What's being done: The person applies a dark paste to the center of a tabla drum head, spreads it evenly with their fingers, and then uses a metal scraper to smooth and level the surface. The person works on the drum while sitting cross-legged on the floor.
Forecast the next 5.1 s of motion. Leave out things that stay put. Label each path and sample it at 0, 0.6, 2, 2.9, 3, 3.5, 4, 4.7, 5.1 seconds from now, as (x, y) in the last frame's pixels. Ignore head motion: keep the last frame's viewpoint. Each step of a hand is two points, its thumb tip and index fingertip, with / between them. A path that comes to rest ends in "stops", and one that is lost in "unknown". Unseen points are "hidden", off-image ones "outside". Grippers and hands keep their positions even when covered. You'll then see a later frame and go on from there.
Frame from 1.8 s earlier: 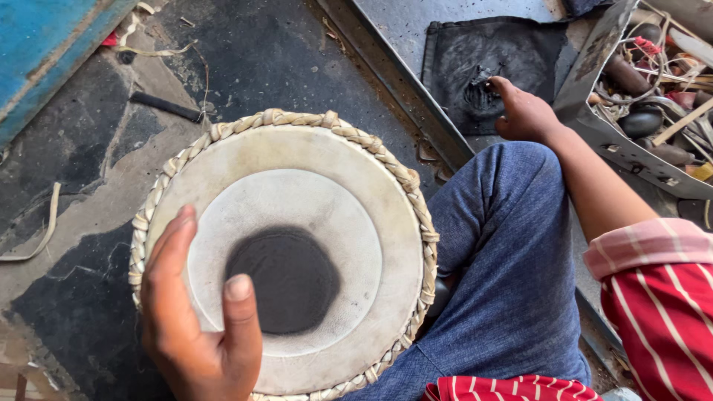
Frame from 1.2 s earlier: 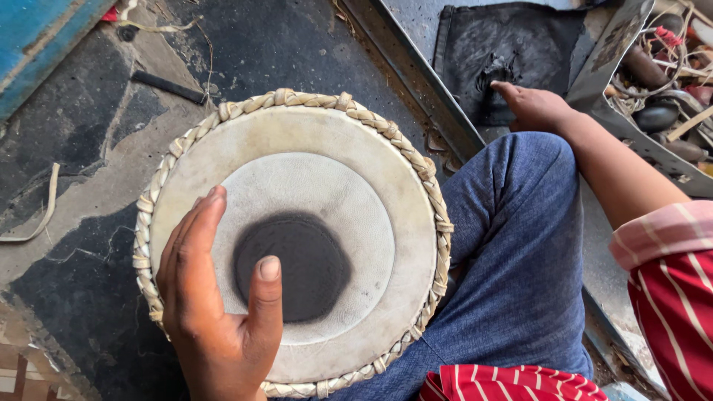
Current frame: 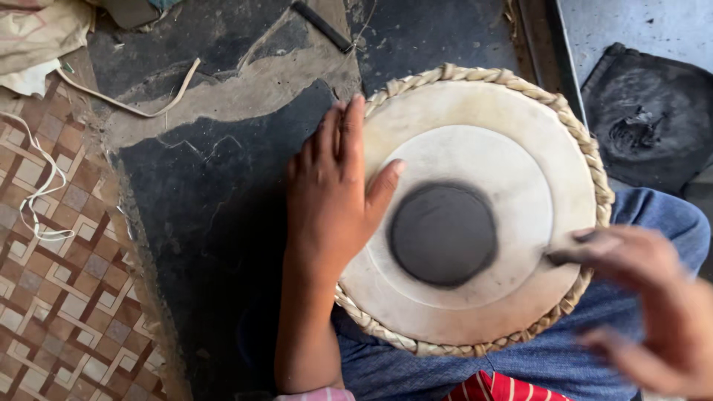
tabla drum with braided rim: (466, 212) (451, 204) (454, 207) (457, 200) (456, 200) (451, 200) stops
right hand: (582, 325)/(598, 241) (459, 305)/(453, 228) (474, 350)/(457, 256) (452, 340)/(456, 235) (449, 357)/(448, 243) (438, 331)/(449, 238) (452, 350)/(457, 259) (462, 318)/(468, 252) (467, 302)/(448, 250)

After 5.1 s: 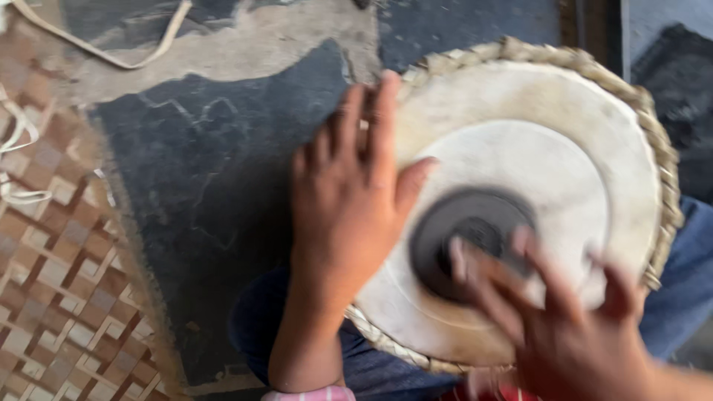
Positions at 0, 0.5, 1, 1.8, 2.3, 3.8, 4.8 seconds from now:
tabla drum with braided rim: (508, 208) (509, 215) (508, 215) (512, 204) (506, 208) (501, 220) (508, 226)
left hand: (438, 163)/(387, 79) (431, 168)/(377, 86) (433, 170)/(380, 91) (429, 169)/(376, 88) (438, 167)/(383, 82) (437, 173)/(386, 95) (441, 179)/(390, 99)
right hand: (496, 318)/(480, 258) (500, 313)/(489, 265) (473, 335)/(485, 253) (491, 327)/(490, 263) (448, 347)/(469, 246) (465, 333)/(473, 245) (488, 329)/(479, 261)

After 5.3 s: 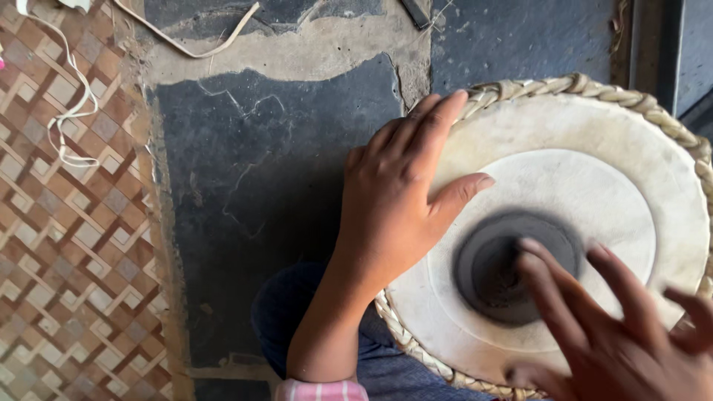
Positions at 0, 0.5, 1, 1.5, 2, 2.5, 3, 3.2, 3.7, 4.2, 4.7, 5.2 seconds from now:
tabla drum with braided rim: (546, 236) (543, 239) (538, 231) (537, 221) (535, 219) (542, 221) (541, 219) (544, 225) (541, 225) (539, 228) (549, 239) (560, 232)
left hand: (494, 175)/(459, 83) (497, 179)/(467, 88) (496, 179)/(464, 87) (500, 174)/(467, 78) (492, 171)/(459, 77) (496, 173)/(462, 79) (498, 170)/(466, 79) (496, 174)/(463, 86) (495, 172)/(464, 81) (492, 177)/(460, 86) (461, 152)/(425, 94) (509, 174)/(493, 75)
right hand: (537, 340)/(533, 270) (534, 371)/(544, 284) (529, 344)/(518, 283) (527, 335)/(507, 273) (535, 312)/(525, 246) (497, 341)/(517, 252) (558, 331)/(545, 285) (529, 341)/(507, 290) (538, 344)/(539, 275) (539, 348)/(528, 293) (640, 318)/(680, 253) (524, 357)/(536, 281)

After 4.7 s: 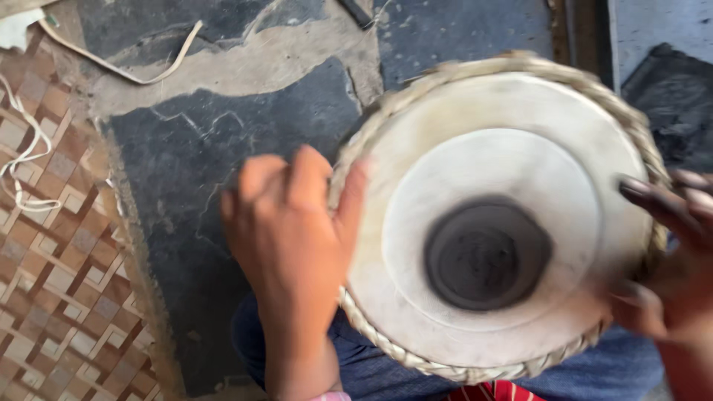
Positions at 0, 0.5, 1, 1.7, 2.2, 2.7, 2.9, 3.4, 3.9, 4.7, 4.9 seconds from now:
left hand: (393, 151)/(345, 101) (445, 163)/(404, 70) (445, 157)/(405, 69) (449, 160)/(409, 68) (447, 161)/(412, 70) (445, 160)/(410, 74) (447, 160)/(411, 77) (443, 159)/(410, 80) (441, 162)/(407, 79) (419, 150)/(375, 67) (416, 153)/(377, 71)
right hand: (606, 277)/(632, 206) (505, 338)/(502, 260) (487, 334)/(506, 254) (498, 331)/(504, 269) (496, 341)/(488, 279) (506, 339)/(508, 266) (500, 321)/(480, 275) (500, 329)/(502, 256) (504, 324)/(511, 259) (655, 160)/(690, 118) (646, 162)/(674, 119)

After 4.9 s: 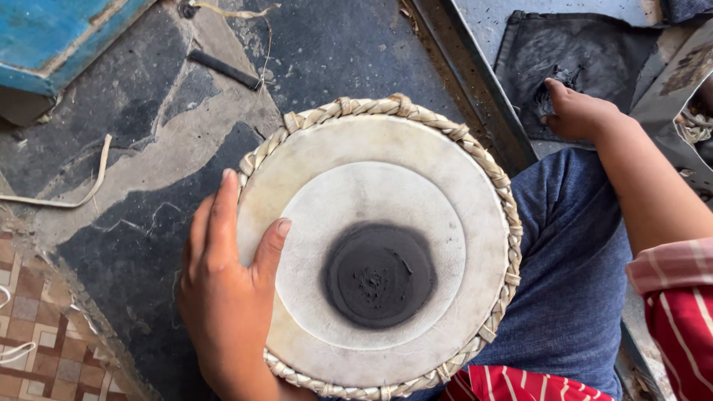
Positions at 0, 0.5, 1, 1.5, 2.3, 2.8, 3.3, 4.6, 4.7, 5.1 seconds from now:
tabla drum with braided rim: (373, 247) (376, 247) (380, 255) (363, 257) (363, 256) (366, 257) (358, 262) (359, 258) stops
left hand: (289, 225)/(227, 178) (293, 220)/(228, 177) (299, 227)/(223, 197) (308, 227)/(234, 175) (305, 225)/(236, 174) (302, 227)/(236, 176) (300, 228)/(234, 177) stops
right hand: (546, 124)/(550, 81) (545, 123)/(557, 97) (500, 308)/(516, 229) (435, 385)/(400, 293) (413, 390)/(390, 293) (423, 368)/(410, 276) (406, 378)/(385, 285) (411, 396)/(382, 304) (402, 373)/(377, 281) (430, 343)/(417, 262)

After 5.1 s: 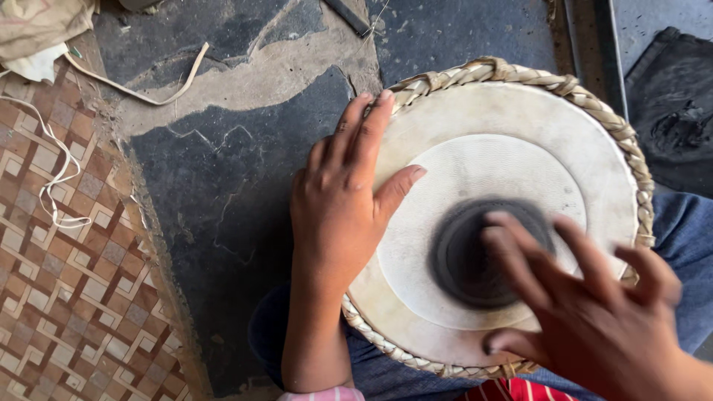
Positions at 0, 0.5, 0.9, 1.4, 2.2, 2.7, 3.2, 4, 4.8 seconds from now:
tabla drum with braided rim: (492, 218) (493, 226) (497, 226) (489, 237) (488, 240) (488, 235) stops
left hand: (422, 170)/(385, 95) (425, 177)/(389, 105) (395, 188)/(347, 130) (422, 167)/(375, 94) (422, 168)/(373, 100) (414, 166)/(372, 103) stops
right hand: (495, 330)/(513, 248) (519, 321)/(514, 280) (607, 324)/(665, 256) (558, 347)/(561, 252) (489, 354)/(508, 257) (465, 358)/(487, 258) (485, 333)/(530, 244) (473, 334)/(474, 260) (487, 334)/(496, 247)

